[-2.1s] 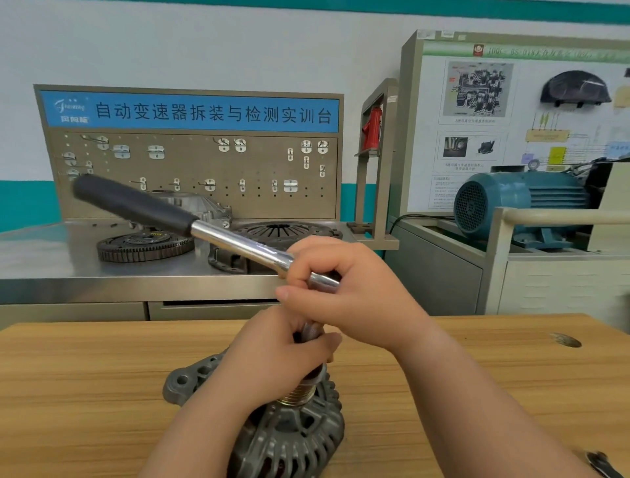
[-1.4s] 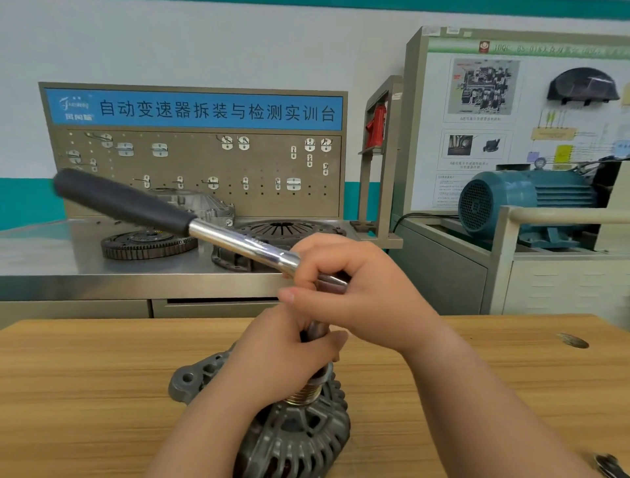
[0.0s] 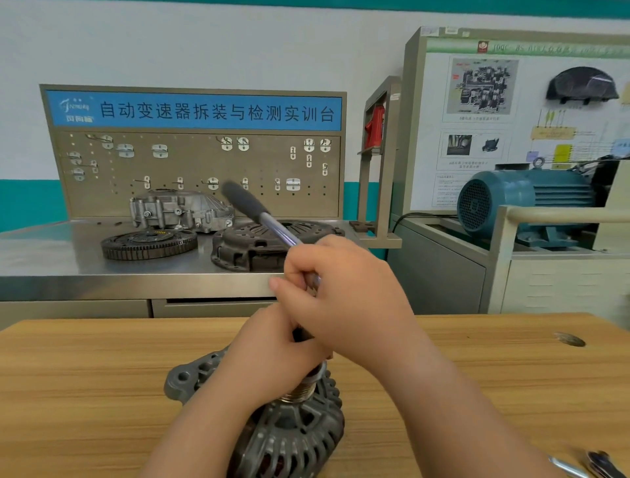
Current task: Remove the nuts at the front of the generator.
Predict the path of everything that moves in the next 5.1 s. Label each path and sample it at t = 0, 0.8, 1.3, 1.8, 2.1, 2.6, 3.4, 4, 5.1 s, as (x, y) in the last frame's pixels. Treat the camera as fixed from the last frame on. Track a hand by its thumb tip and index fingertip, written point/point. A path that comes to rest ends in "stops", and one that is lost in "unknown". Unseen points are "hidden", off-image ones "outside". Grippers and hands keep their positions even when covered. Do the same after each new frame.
large ratchet wrench with black grip: (277, 228) (238, 229) (307, 233) (279, 230) (283, 229) (321, 231) (322, 233) (281, 225) (233, 226)
left hand: (327, 333)/(328, 345) (337, 327)/(315, 338) (314, 333)/(301, 354) (308, 331)/(300, 356) (324, 330)/(308, 341) (304, 331)/(300, 352) (310, 333)/(294, 347) (307, 334)/(312, 360) (331, 328)/(312, 351)
right hand: (268, 278)/(302, 296) (279, 291)/(318, 305) (273, 247)/(294, 268) (278, 252)/(281, 269) (260, 279)/(293, 283) (281, 244)/(296, 264) (279, 252)/(312, 278) (274, 262)/(303, 291) (273, 285)/(308, 302)

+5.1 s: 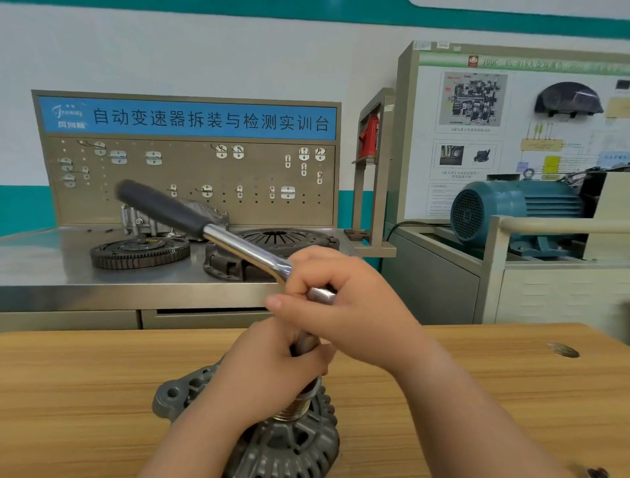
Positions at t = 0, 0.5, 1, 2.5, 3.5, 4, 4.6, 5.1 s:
large ratchet wrench with black grip: (225, 239) (305, 245) (254, 239) (231, 237) (316, 237) (238, 236) (211, 246) (277, 241)
left hand: (326, 342)/(306, 367) (304, 350)/(295, 368) (308, 351)/(298, 376) (330, 333)/(314, 362) (307, 347)/(290, 367) (321, 337)/(306, 377) (328, 337)/(312, 365) (323, 347)/(290, 367)
right hand: (267, 300)/(302, 318) (274, 257)/(282, 276) (286, 268)/(257, 266) (284, 287)/(269, 303) (286, 261)/(296, 277) (269, 270)/(259, 280) (269, 290)/(287, 312) (290, 271)/(274, 274)

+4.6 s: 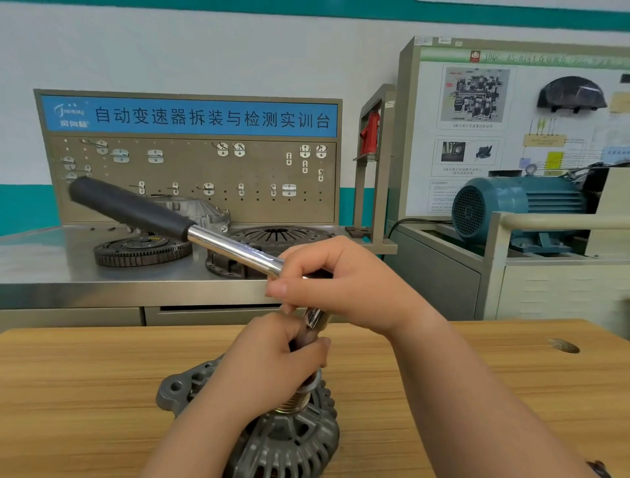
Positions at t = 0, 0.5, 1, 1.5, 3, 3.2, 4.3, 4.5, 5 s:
large ratchet wrench with black grip: (212, 242) (277, 237) (274, 237) (212, 243) (212, 240) (259, 235) (273, 235) (200, 246) (299, 239)
left hand: (328, 332)/(313, 359) (322, 342)/(290, 361) (317, 336)/(309, 375) (328, 334)/(310, 364) (333, 329)/(314, 357) (319, 334)/(294, 363) (326, 338)/(301, 358) (334, 333)/(310, 351) (313, 343)/(295, 361)
right hand: (269, 285)/(287, 307) (289, 267)/(274, 270) (291, 265)/(272, 272) (287, 283)/(254, 257) (274, 289)/(262, 289) (278, 265)/(260, 272) (266, 272)/(263, 276) (272, 294)/(263, 296) (276, 249)/(287, 278)

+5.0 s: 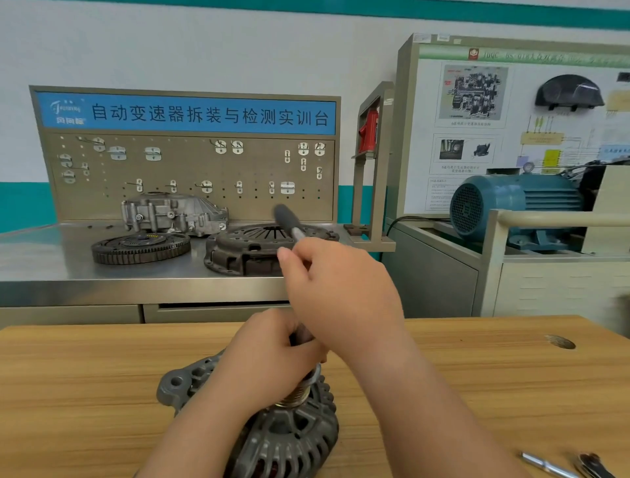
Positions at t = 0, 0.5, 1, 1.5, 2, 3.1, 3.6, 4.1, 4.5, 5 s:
large ratchet wrench with black grip: (298, 235) (265, 234) (214, 239) (311, 235) (226, 233) (322, 236) (225, 233) (251, 232) (254, 231) (201, 242)
left hand: (313, 338)/(294, 357) (313, 336)/(296, 360) (330, 329)/(307, 353) (306, 340)/(293, 358) (322, 326)/(302, 356) (301, 339)/(293, 359) (321, 328)/(302, 360) (324, 335)/(296, 358) (314, 330)/(300, 364) (330, 331)/(305, 360)
right hand: (275, 245)/(287, 274) (271, 255)/(280, 283) (264, 284)/(288, 302) (270, 250)/(295, 278) (263, 275)/(285, 297) (273, 248)/(289, 272) (277, 279)/(256, 269) (285, 270)/(258, 270) (289, 265)/(263, 270) (285, 280)/(262, 286)

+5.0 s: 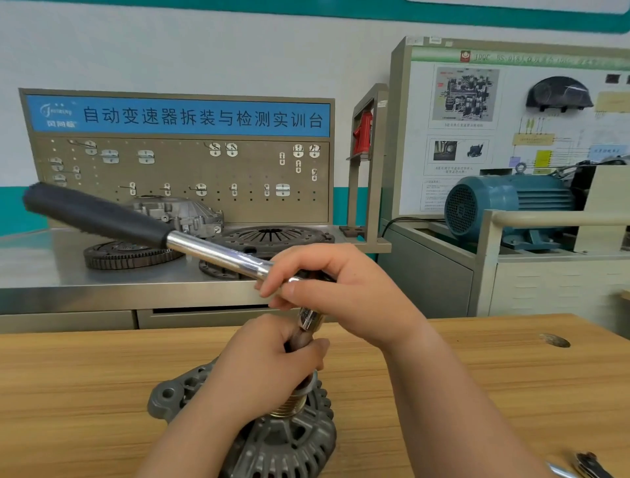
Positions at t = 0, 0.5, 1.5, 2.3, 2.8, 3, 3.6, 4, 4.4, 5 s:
large ratchet wrench with black grip: (195, 247) (298, 240) (222, 237) (206, 240) (278, 237) (226, 240) (283, 223) (360, 261) (385, 297) (388, 317)
chrome socket with extension bar: (300, 338) (294, 344) (301, 337) (300, 338) (297, 341) (299, 343) (305, 342) (345, 331) (380, 343) (381, 367)
steel hex nut: hidden hidden hidden hidden hidden hidden hidden (276, 382) (275, 392) (276, 405)
left hand: (326, 335)/(302, 365) (301, 347)/(286, 366) (328, 335)/(298, 359) (328, 338)/(295, 364) (313, 348)/(289, 363) (332, 348)/(293, 366) (268, 265)/(311, 315) (264, 271)/(296, 313) (298, 383)/(288, 383) (272, 387)/(256, 382)
right hand: (281, 285)/(257, 291) (291, 260)/(274, 268) (286, 282)/(257, 290) (289, 280)/(255, 273) (288, 264)/(264, 273) (262, 282)/(249, 278) (303, 252)/(300, 248) (373, 280)/(372, 275) (403, 305)/(400, 308) (406, 323)/(401, 329)

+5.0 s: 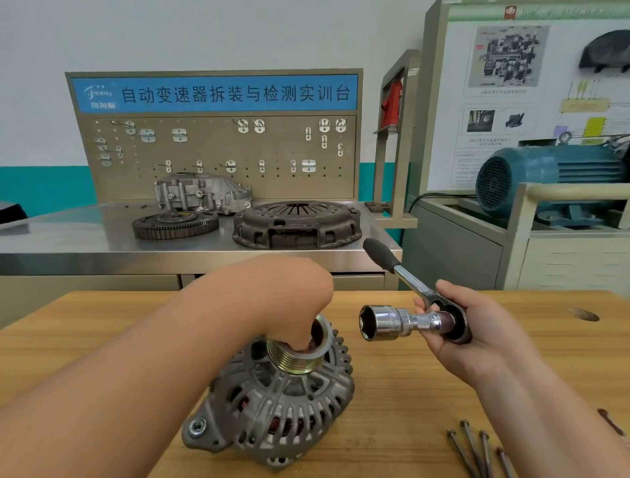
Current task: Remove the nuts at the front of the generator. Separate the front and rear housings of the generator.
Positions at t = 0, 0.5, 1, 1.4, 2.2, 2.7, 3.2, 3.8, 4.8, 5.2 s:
large ratchet wrench with black grip: (409, 279) (416, 277) (400, 291) (407, 295) (553, 335) (572, 328) (627, 311) outside outside outside
chrome socket with extension bar: (402, 322) (406, 317) (392, 327) (399, 325) (539, 376) (553, 388) (587, 330) (562, 339) (483, 425) (509, 442)
steel hex nut: (309, 343) (300, 346) (286, 345) (299, 346) (474, 473) (481, 475) (481, 475) (481, 475) (481, 475) hidden
left hand: (305, 330)/(293, 323) (290, 344)/(275, 329) (298, 334)/(286, 329) (307, 325)/(314, 330) (448, 440)/(462, 450) (536, 350)/(517, 339) outside/(607, 374) (589, 348)/(579, 379) (490, 403)/(512, 417) (523, 411)/(532, 399)
right hand: (427, 284)/(422, 290) (433, 280)/(428, 286) (415, 292)/(414, 299) (423, 295)/(422, 302) (574, 341)/(571, 345) (584, 343)/(583, 337) outside/(583, 294) (626, 325)/outside outside (610, 404)/(606, 380)

